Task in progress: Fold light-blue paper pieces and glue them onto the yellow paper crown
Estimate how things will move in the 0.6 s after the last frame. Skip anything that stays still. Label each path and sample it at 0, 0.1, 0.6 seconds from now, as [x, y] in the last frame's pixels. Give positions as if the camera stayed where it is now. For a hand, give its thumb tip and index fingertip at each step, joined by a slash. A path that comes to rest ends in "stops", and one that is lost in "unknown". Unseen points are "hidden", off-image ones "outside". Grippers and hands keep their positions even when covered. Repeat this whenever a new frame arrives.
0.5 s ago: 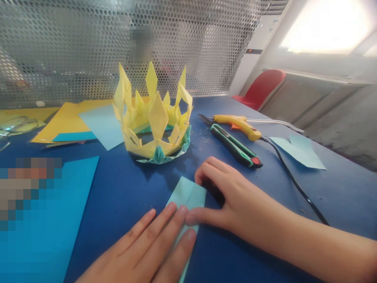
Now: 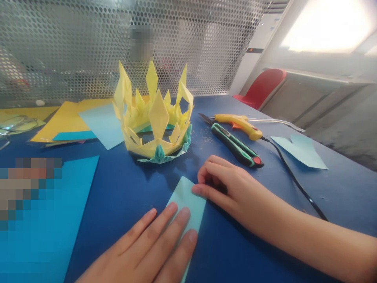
right hand: [192, 183]/[204, 190] [191, 185]/[204, 190] [190, 199]/[204, 188]

